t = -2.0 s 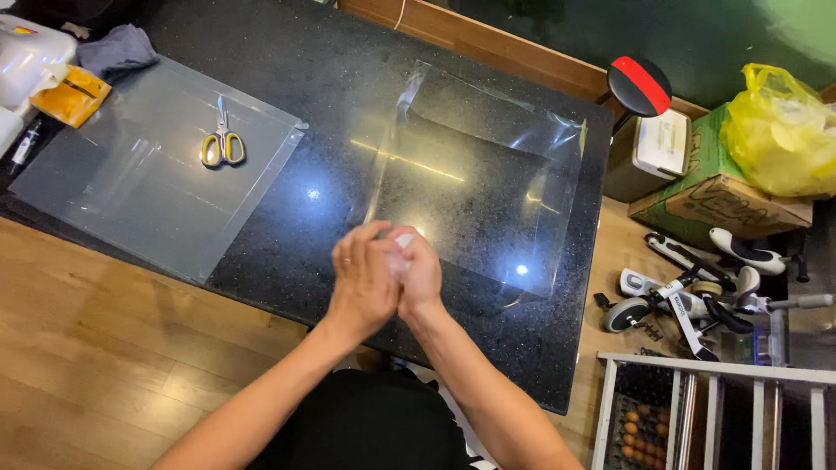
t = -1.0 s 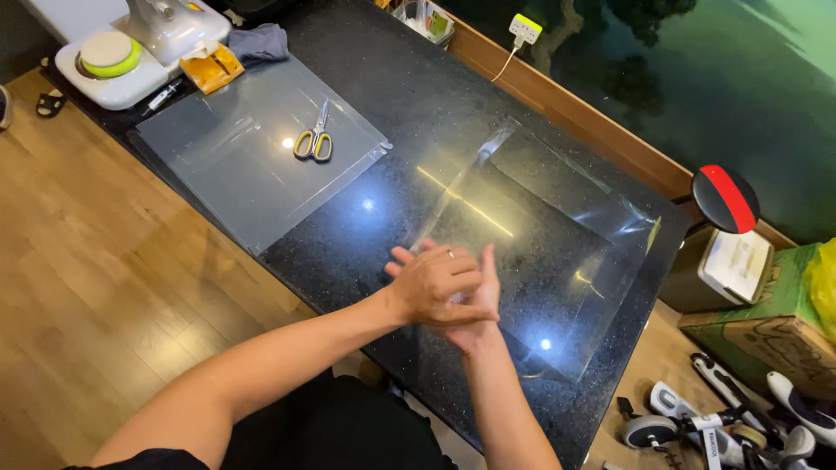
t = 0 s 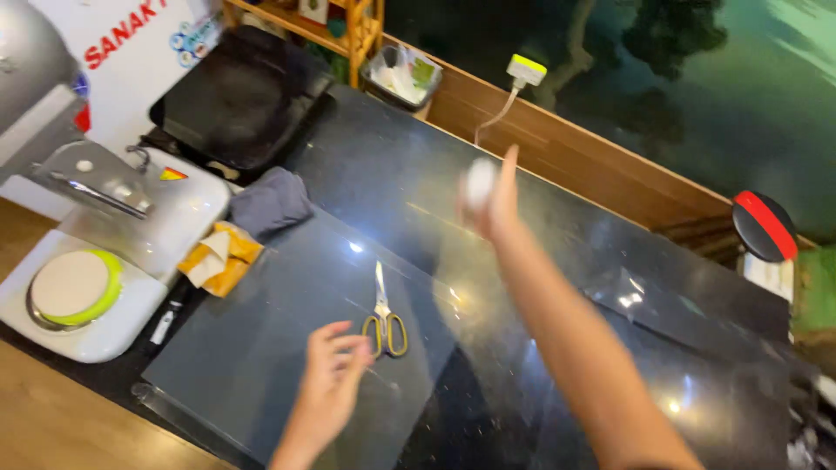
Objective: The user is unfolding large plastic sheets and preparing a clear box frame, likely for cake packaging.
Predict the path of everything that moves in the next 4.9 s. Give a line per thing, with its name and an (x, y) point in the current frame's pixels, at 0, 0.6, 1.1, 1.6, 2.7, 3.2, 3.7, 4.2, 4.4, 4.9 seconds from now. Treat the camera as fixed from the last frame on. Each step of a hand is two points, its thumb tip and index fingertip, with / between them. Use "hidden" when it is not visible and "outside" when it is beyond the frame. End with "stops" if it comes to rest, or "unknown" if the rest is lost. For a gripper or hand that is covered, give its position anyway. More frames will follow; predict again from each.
clear plastic box: (673, 385) (673, 385) (673, 385) (696, 418) (699, 419) (689, 413) (679, 407) (645, 377) (651, 382) (636, 386)
left hand: (361, 350)/(347, 328) (352, 338)/(349, 335) (517, 427)/(518, 415) outside/(588, 457) outside/(570, 460) (566, 469)/(576, 454) outside/(557, 457) outside/(623, 467) outside outside
right hand: (517, 150)/(475, 174) (580, 140)/(570, 152) (743, 432)/(735, 428) outside outside outside/(570, 468) (571, 465)/(565, 454) outside outside outside

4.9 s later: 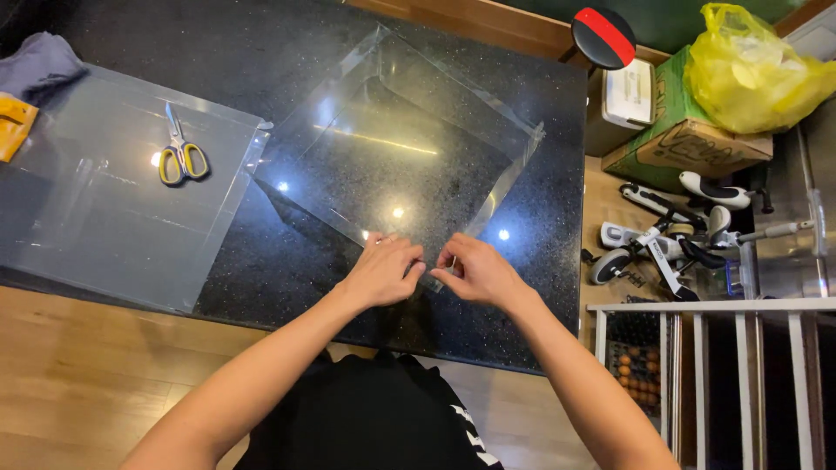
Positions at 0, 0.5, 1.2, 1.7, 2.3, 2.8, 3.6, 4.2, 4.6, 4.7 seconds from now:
clear plastic box: (400, 157) (392, 159) (401, 153) (437, 149) (427, 202) (407, 197) (404, 195) (446, 163) (448, 155) (446, 154)
left hand: (421, 269)/(416, 267) (412, 259)/(406, 257) (411, 265)/(403, 262) (375, 258)/(378, 257) (448, 330)/(444, 311) (451, 326)/(434, 325) (453, 332)/(436, 326) (326, 239)/(359, 196) (461, 277)/(460, 263) (459, 276)/(454, 267)
right hand: (434, 275)/(447, 268) (453, 282)/(462, 275) (424, 275)/(437, 271) (373, 284)/(394, 264) (482, 293)/(491, 275) (458, 275)/(459, 267) (458, 276)/(456, 273) (454, 269)/(461, 249) (483, 286)/(471, 268) (478, 286)/(470, 272)

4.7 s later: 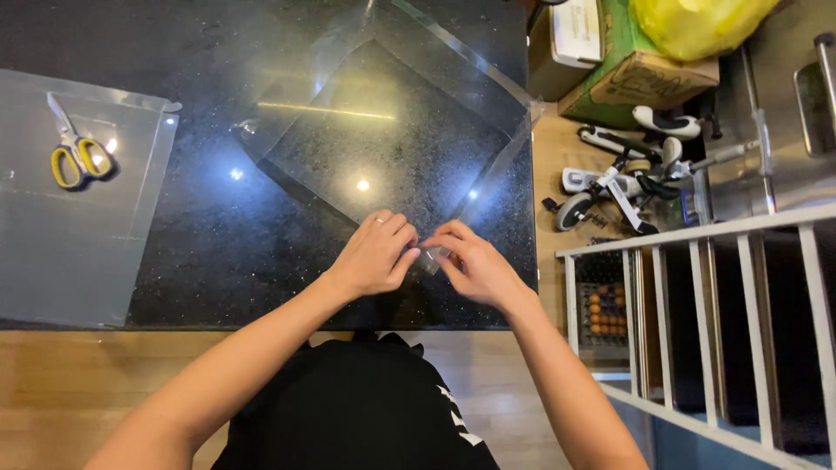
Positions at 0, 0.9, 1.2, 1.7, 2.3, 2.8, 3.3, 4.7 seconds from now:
clear plastic box: (389, 124) (372, 123) (373, 124) (355, 115) (360, 111) (375, 144) (373, 142) (370, 173)
left hand: (416, 254)/(410, 245) (396, 240)/(394, 234) (395, 243)/(393, 240) (300, 220)/(311, 204) (325, 242)/(322, 216) (349, 266)/(348, 223) (347, 260)/(351, 217) (271, 90)/(266, 123)
right hand: (437, 261)/(426, 248) (412, 247)/(418, 240) (408, 254)/(412, 241) (360, 244)/(361, 215) (467, 193)/(469, 172) (458, 245)/(461, 223) (460, 252)/(457, 232) (465, 96)/(486, 117)

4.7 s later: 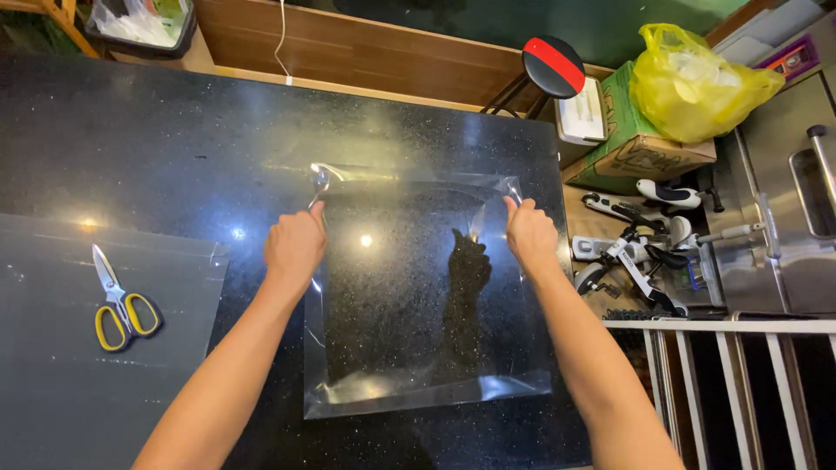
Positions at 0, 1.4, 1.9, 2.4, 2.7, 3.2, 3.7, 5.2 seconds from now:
clear plastic box: (421, 287) (442, 323) (401, 313) (415, 286) (420, 289) (420, 290) (424, 286) (433, 269)
left hand: (320, 203)/(309, 231) (430, 208)/(409, 207) (347, 186)/(317, 193) (495, 357)/(482, 341) (525, 375)/(503, 375) (502, 375)/(482, 381) (511, 371)/(491, 355) (301, 281)/(310, 286)
right hand: (507, 199)/(526, 216) (494, 212)/(493, 202) (492, 204)/(495, 193) (520, 302)/(521, 277) (501, 348)/(510, 301) (490, 350)/(499, 305) (499, 336)/(502, 305) (562, 331)/(536, 321)

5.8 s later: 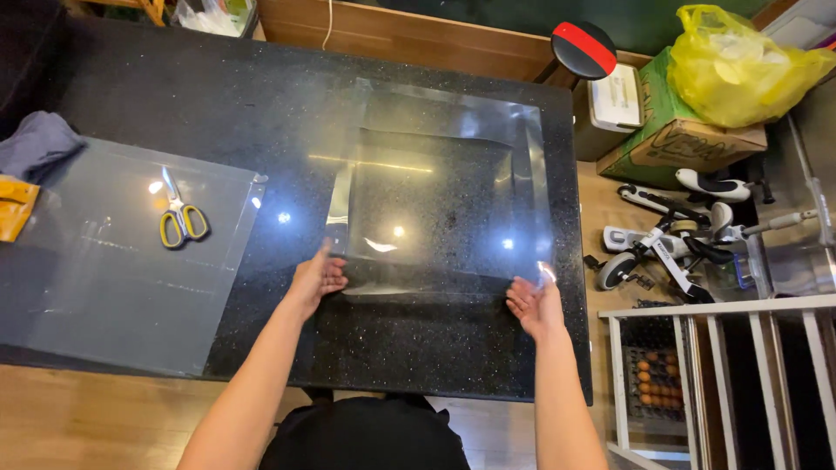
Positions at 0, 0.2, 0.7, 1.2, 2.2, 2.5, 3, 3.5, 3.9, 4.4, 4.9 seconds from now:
clear plastic box: (440, 189) (438, 191) (441, 193) (452, 165) (283, 71) stops
yellow-handled scissors: (179, 210) (179, 210) (179, 210) (179, 210) (155, 203) (248, 245) (418, 231) (416, 250) stops
frosted plastic lid sheet: (115, 255) (115, 255) (115, 255) (115, 255) (115, 255) (115, 255) (115, 255) (129, 232) (80, 148) outside (161, 204)
left hand: (327, 243)/(343, 265) (308, 245)/(324, 267) (286, 247)/(316, 265) (312, 213)/(310, 217) (206, 226)/(199, 227) (220, 293)/(215, 276) (89, 330)/(51, 349) (111, 333)/(94, 346) (189, 304)/(194, 302) outside/(9, 289) (119, 252)/(185, 232)
right hand: (546, 270)/(516, 279) (538, 276)/(521, 278) (543, 280)/(531, 285) (585, 239)/(557, 237) (391, 212)/(390, 220) (255, 245)/(259, 239) (385, 248)/(406, 224) (241, 228)/(252, 239) (54, 46)/(76, 51) outside (148, 306)/(159, 297)

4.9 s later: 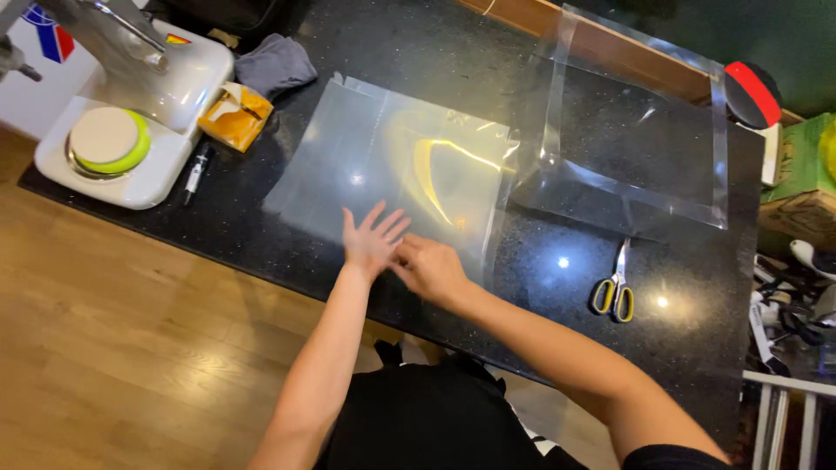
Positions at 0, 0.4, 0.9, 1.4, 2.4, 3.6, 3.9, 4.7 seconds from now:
frosted plastic lid sheet: (395, 176) (425, 162) (419, 160) (425, 164) (392, 204) (448, 183) (443, 174) (425, 173)
left hand: (342, 207)/(385, 201) (394, 257)/(391, 234) (382, 244)/(364, 241) (356, 241)/(331, 237) (350, 284)/(350, 282) (359, 265)/(346, 257) (362, 259)/(368, 235) (356, 245)/(367, 240)
right hand: (391, 268)/(399, 263) (422, 256)/(423, 251) (420, 249)/(430, 247) (489, 262)/(502, 261) (456, 296)/(436, 282) (500, 285)/(509, 282) (480, 281)/(489, 279) (435, 290)/(435, 284)

